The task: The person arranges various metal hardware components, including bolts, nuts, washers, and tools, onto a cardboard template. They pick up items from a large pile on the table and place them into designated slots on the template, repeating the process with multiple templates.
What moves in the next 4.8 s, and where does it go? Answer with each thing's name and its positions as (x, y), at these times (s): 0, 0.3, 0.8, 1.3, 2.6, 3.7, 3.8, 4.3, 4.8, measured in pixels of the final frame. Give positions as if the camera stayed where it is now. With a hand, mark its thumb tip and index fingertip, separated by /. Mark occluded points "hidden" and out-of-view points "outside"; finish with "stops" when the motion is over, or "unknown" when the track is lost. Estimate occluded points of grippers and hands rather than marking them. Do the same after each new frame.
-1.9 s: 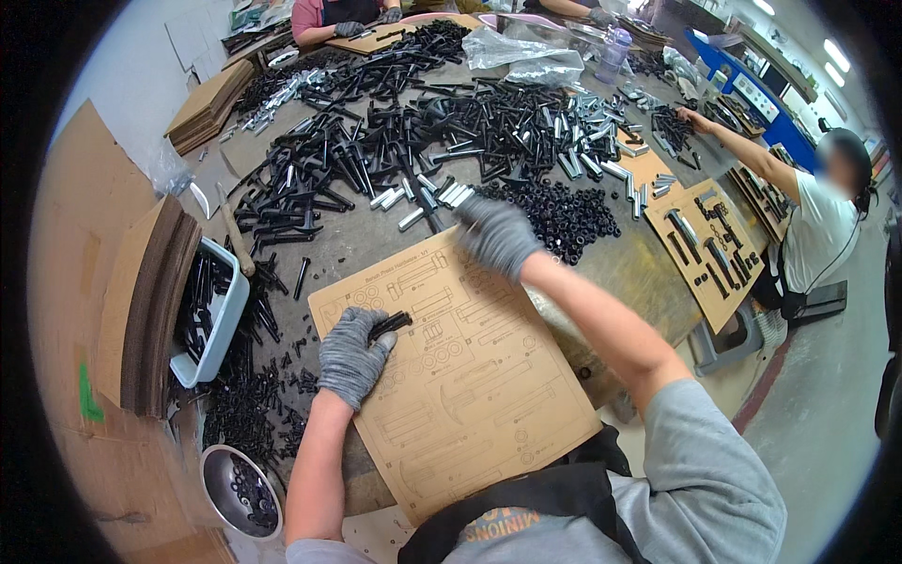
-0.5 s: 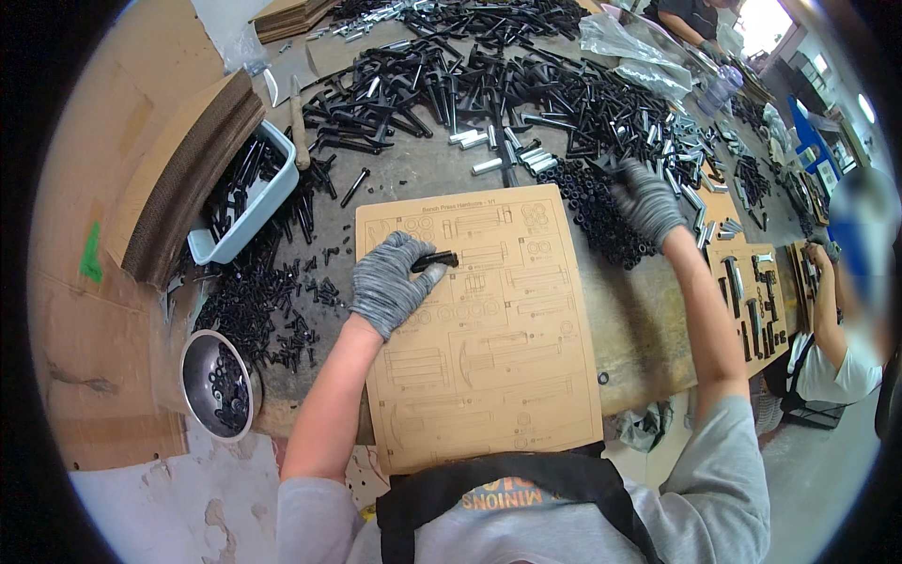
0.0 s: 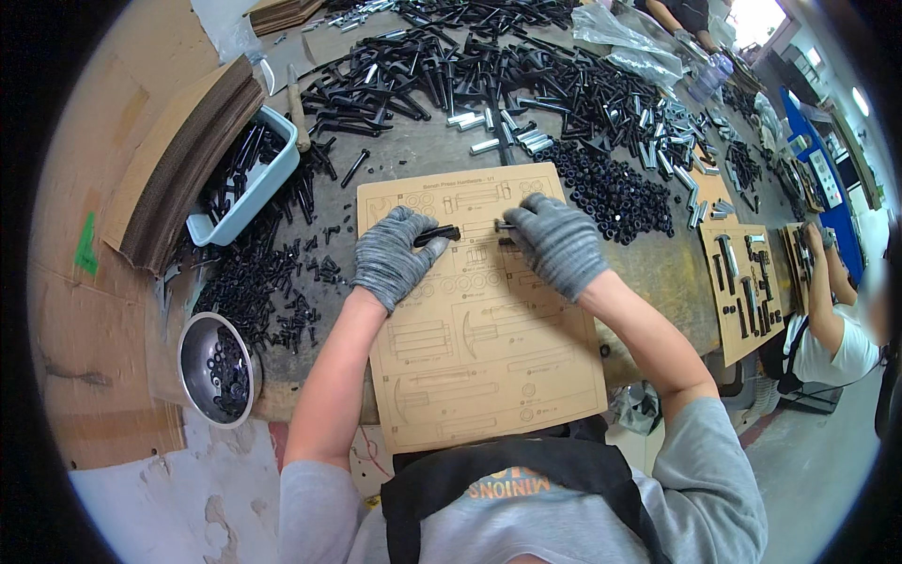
black bolt: (510, 226) (472, 231) (486, 233) (480, 228) stops
black bolt: (513, 243) (521, 244) (533, 248) (481, 234) stops
bunch of short black screws: hidden hidden hidden hidden hidden (366, 270) (437, 278) (430, 279) (483, 249)
right hand: (521, 230)/(515, 220) (483, 236)/(473, 227) (545, 247)/(551, 237) (489, 235)/(492, 223) (538, 233)/(536, 201) (525, 255)/(521, 246) (507, 264)/(503, 255) (494, 291)/(493, 277) (497, 255)/(489, 243)

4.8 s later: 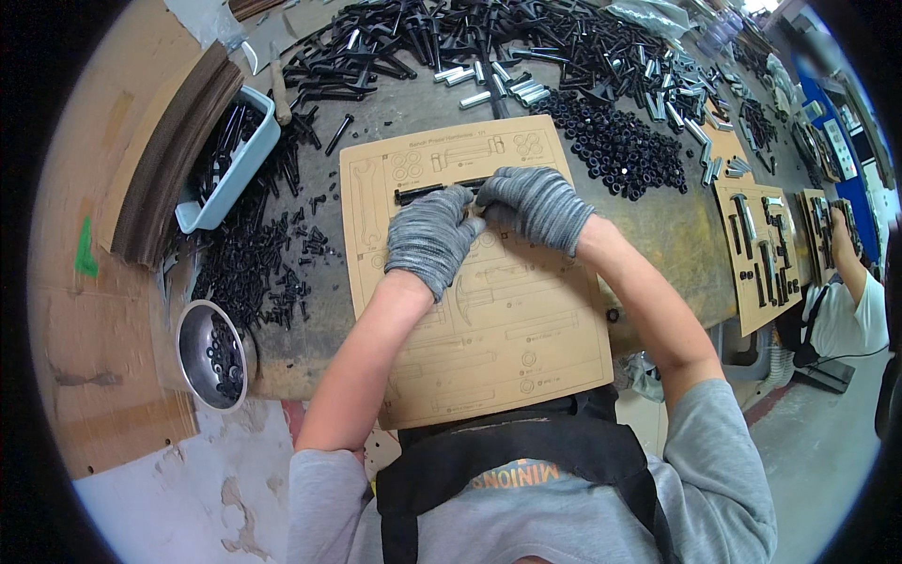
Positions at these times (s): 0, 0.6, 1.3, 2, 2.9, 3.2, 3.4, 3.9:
bunch of short black screws: hidden hidden hidden hidden hidden hidden (307, 245) (409, 227)
left hand: (477, 221)/(464, 200) (459, 273)/(441, 265) (465, 234)/(446, 222) (473, 228)/(469, 204) (383, 211)/(379, 187) (309, 263)/(301, 250) (309, 260)/(302, 252) (413, 240)/(399, 230)
right hand: (491, 214)/(482, 202) (472, 257)/(470, 245) (468, 209)/(468, 200) (483, 213)/(482, 202) (486, 177)/(481, 156) (344, 223)/(341, 219) (328, 228)/(330, 223) (433, 208)/(421, 203)

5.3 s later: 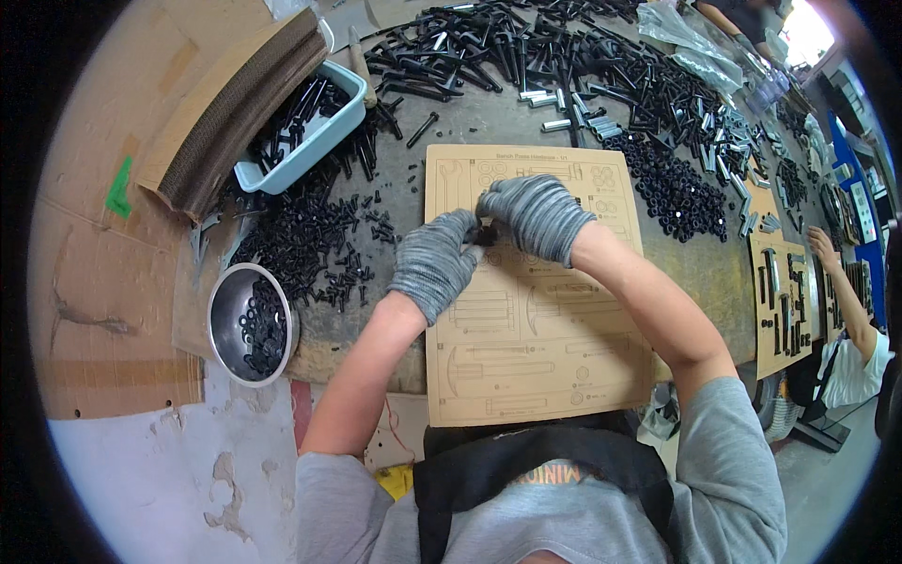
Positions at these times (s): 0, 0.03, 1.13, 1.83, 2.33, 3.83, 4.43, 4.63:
flat silver wrench: hidden hidden hidden hidden hidden (255, 230) (269, 253) (487, 260)
flat silver wrench: hidden hidden hidden hidden hidden (255, 230) (269, 253) (487, 260)
left hand: (478, 247)/(470, 226) (481, 247)/(472, 223) (487, 246)/(472, 232) (513, 211)/(508, 199) (409, 193)/(398, 179) (247, 254)/(245, 247) (269, 296)/(272, 280) (470, 315)/(464, 292)
right hand: (502, 221)/(491, 214) (505, 220)/(493, 212) (509, 241)/(514, 235) (570, 213)/(571, 198) (620, 206)/(616, 178) (696, 275)/(695, 265) (523, 301)/(511, 259) (478, 299)/(463, 257)

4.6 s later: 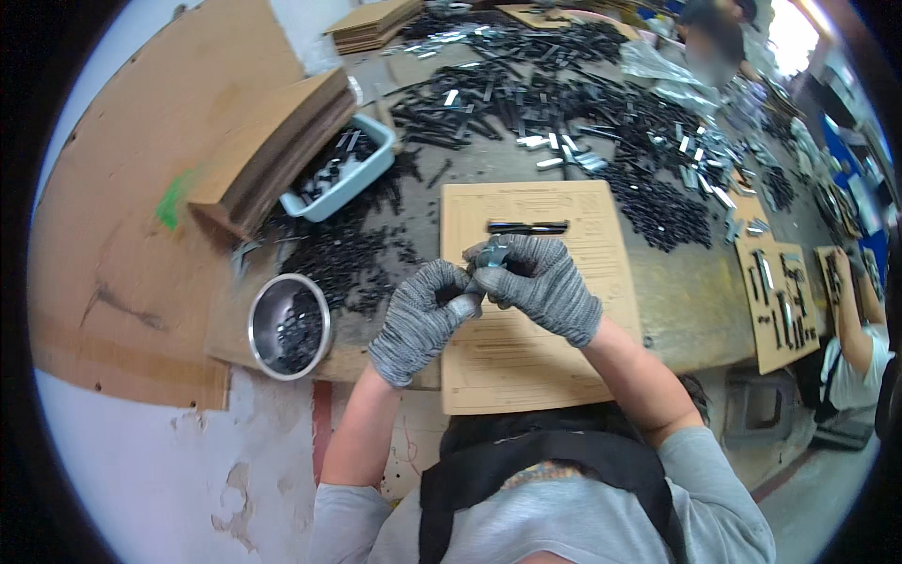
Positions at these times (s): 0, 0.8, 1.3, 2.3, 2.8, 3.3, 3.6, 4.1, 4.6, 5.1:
flat silver wrench: (488, 259) (533, 255) (497, 255) (543, 288) (508, 250) (466, 230) stops
flat silver wrench: (488, 259) (552, 284) (574, 318) (544, 289) (508, 250) (466, 230) stops
left hand: (476, 304)/(472, 287) (540, 265)/(551, 267) (493, 251)/(505, 235) (531, 294)/(546, 285) (503, 258)/(513, 263) (473, 266)/(453, 255) (472, 263)/(455, 262) (481, 260)/(458, 257) (355, 220)/(327, 224) (348, 234)/(343, 227)
right hand: (480, 284)/(470, 257) (570, 327)/(562, 292) (575, 275)/(570, 273) (558, 263)/(556, 246) (518, 235)/(511, 224) (468, 203)/(467, 202) (466, 209)/(466, 202) (493, 190)/(493, 178) (601, 214)/(597, 209) (561, 231)/(555, 226)

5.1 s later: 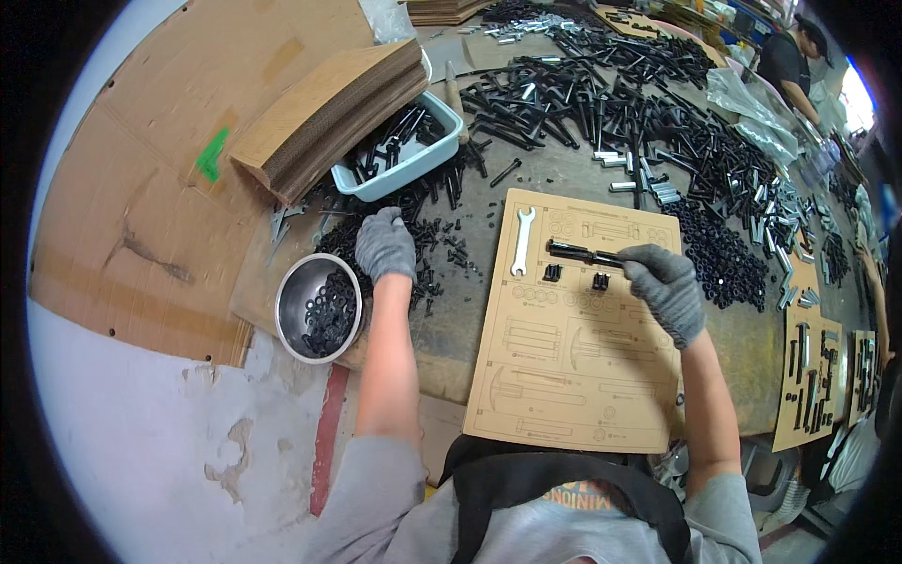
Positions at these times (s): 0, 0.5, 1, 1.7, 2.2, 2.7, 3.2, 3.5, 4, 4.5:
pair of black hex bolts: hidden (591, 334) (651, 293) stops
left hand: (397, 218)/(393, 209) (587, 354)/(598, 337) (641, 290)/(647, 282) (633, 293)/(636, 275) (474, 203)/(511, 204) (436, 211)/(433, 206) (480, 178)/(470, 166) (493, 176)/(479, 165) (628, 316)/(630, 307) (633, 328)/(635, 315)
right hand: (626, 266)/(620, 259) (607, 332)/(598, 325) (657, 309)/(662, 295) (663, 306)/(675, 286) (608, 331)/(608, 315) (478, 359)/(480, 345) (517, 356)/(514, 344) (603, 368)/(598, 355) (706, 354)/(705, 343) (691, 371)/(690, 358)

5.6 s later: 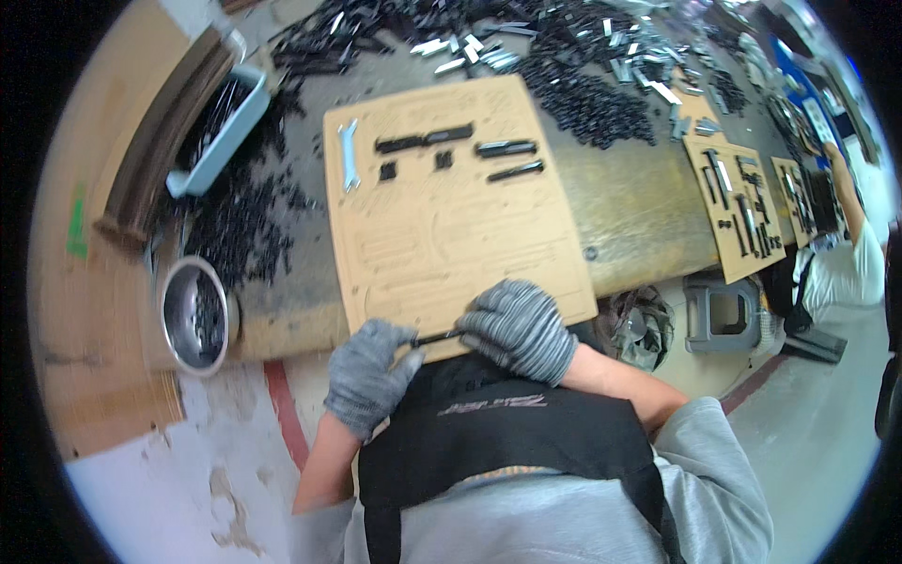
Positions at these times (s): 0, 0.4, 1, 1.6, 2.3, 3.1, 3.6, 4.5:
silver metal sleeve: (450, 66) (450, 66) (450, 66) (450, 66) (450, 66) (450, 66) (427, 71) (490, 226)
left hand: (422, 358)/(409, 335) (477, 203)/(469, 180) (489, 185)/(482, 180) (489, 191)/(483, 181) (487, 189)/(480, 176) (384, 163)/(381, 155) (317, 222)/(313, 216) (328, 215)/(322, 211)
right hand: (473, 341)/(468, 321) (542, 177)/(544, 159) (541, 182)/(546, 170) (541, 180)/(546, 170) (544, 177)/(546, 165) (500, 72)/(500, 69) (441, 78)/(436, 65) (473, 72)/(464, 59)

